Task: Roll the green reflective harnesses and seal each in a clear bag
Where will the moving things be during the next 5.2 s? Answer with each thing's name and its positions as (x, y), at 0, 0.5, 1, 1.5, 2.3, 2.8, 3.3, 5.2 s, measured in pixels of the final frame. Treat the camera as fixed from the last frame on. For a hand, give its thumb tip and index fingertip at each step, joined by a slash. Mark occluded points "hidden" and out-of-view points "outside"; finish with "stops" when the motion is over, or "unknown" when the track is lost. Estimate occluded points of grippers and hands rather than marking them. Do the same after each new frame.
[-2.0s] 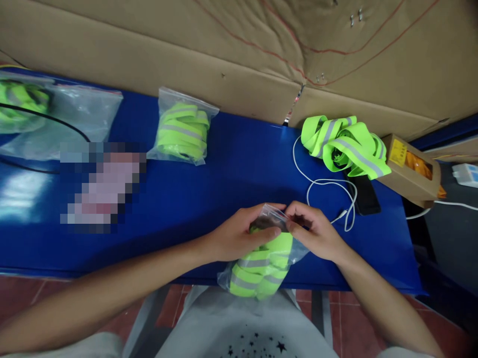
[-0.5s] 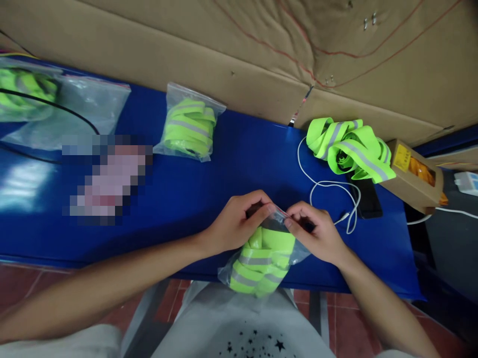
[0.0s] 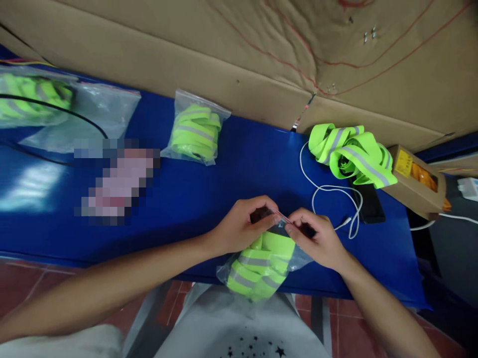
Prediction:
clear zip bag with rolled green harness: (261, 261) (261, 260) (268, 233) (250, 152) stops
green reflective harness with black buckle: (364, 159) (364, 159) (364, 159) (364, 159) (364, 159) (381, 153) hidden (267, 259)
left hand: (283, 216)/(277, 219) (285, 218)/(285, 222) (283, 212)/(279, 177) (226, 148)/(225, 114) (134, 114)/(116, 98) (280, 248)/(273, 246) (203, 193)/(204, 173) unknown
right hand: (287, 227)/(289, 229) (286, 223)/(285, 225) (308, 210)/(303, 215) (332, 194)/(316, 186) (323, 184)/(328, 166) (374, 155)/(393, 138) unknown

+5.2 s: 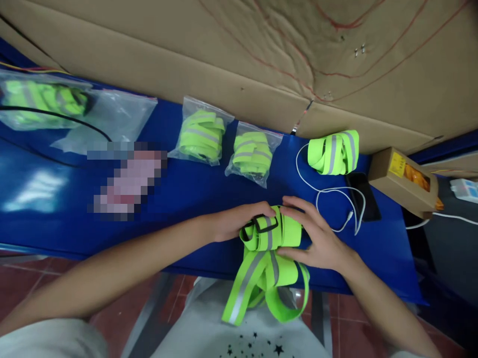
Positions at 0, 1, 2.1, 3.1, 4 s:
green reflective harness with black buckle: (269, 254) (279, 253) (273, 248) (273, 230) (268, 238)
right hand: (278, 252)/(274, 213) (291, 207)/(283, 205) (285, 232)/(287, 209) (319, 212)/(296, 189) (280, 243)/(286, 203)

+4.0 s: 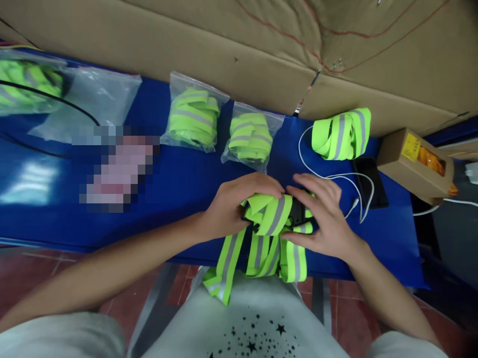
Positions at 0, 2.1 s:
green reflective harness with black buckle: (267, 231) (294, 279)
left hand: (277, 215)/(284, 201) (190, 195)/(176, 165)
right hand: (282, 233)/(288, 192) (436, 212)/(400, 196)

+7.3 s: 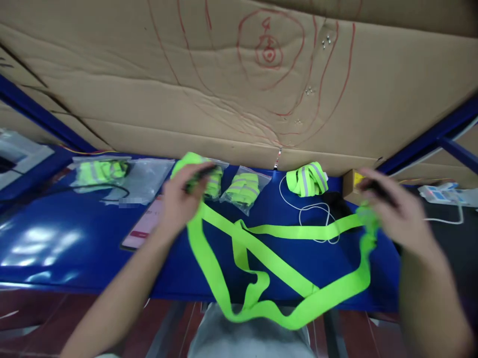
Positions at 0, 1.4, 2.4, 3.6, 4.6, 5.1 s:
green reflective harness with black buckle: (276, 264) (264, 252) (264, 252) (265, 249) (257, 248) (258, 247)
left hand: (204, 182)/(208, 168) (264, 239)/(277, 213) (269, 227)/(271, 236) (266, 235)/(276, 245) (273, 228)/(277, 212) (279, 246)/(283, 228)
right hand: (339, 201)/(332, 182) (279, 239)/(268, 209) (297, 236)/(270, 213) (304, 235)/(288, 258) (273, 229)/(281, 192) (271, 202)/(270, 207)

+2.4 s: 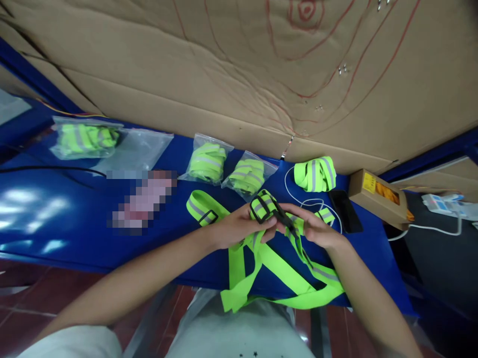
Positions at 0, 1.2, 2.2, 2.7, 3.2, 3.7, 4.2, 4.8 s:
green reflective harness with black buckle: (269, 247) (270, 243) (260, 241) (261, 240) (273, 235) (277, 229) (271, 225) (268, 228)
left hand: (280, 222)/(278, 231) (277, 231)/(285, 242) (280, 222)/(285, 205) (285, 242)/(289, 222) (281, 240)/(290, 193) (294, 183)/(288, 193) (282, 193)/(280, 177) (287, 220)/(287, 199)
right hand: (307, 235)/(276, 205) (315, 235)/(291, 255) (278, 222)/(293, 184) (283, 194)/(279, 199) (301, 206)/(291, 179) (304, 201)/(282, 173) (283, 190)/(284, 179) (275, 192)/(277, 198)

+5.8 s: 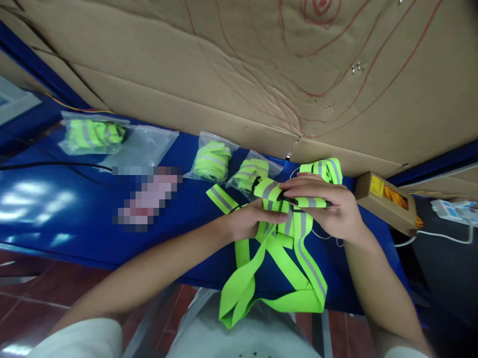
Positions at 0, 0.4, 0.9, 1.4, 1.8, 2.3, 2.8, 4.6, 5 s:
green reflective harness with black buckle: (280, 232) (276, 230) (276, 236) (277, 237) (278, 231) (278, 228) (278, 227) (305, 219) (279, 238)
left hand: (294, 222)/(296, 210) (298, 222)/(296, 218) (302, 234)/(302, 211) (300, 227)/(305, 232) (275, 200)/(299, 207) (292, 201)/(294, 200) (295, 216)/(298, 207) (306, 258)/(312, 243) (307, 244)/(308, 220)
right hand: (295, 206)/(283, 198) (293, 207)/(289, 196) (290, 220)/(272, 208) (295, 207)/(277, 199) (301, 213)/(281, 205) (282, 201)/(277, 181) (274, 208)/(272, 185) (375, 178)/(371, 169) (298, 208)/(303, 192)

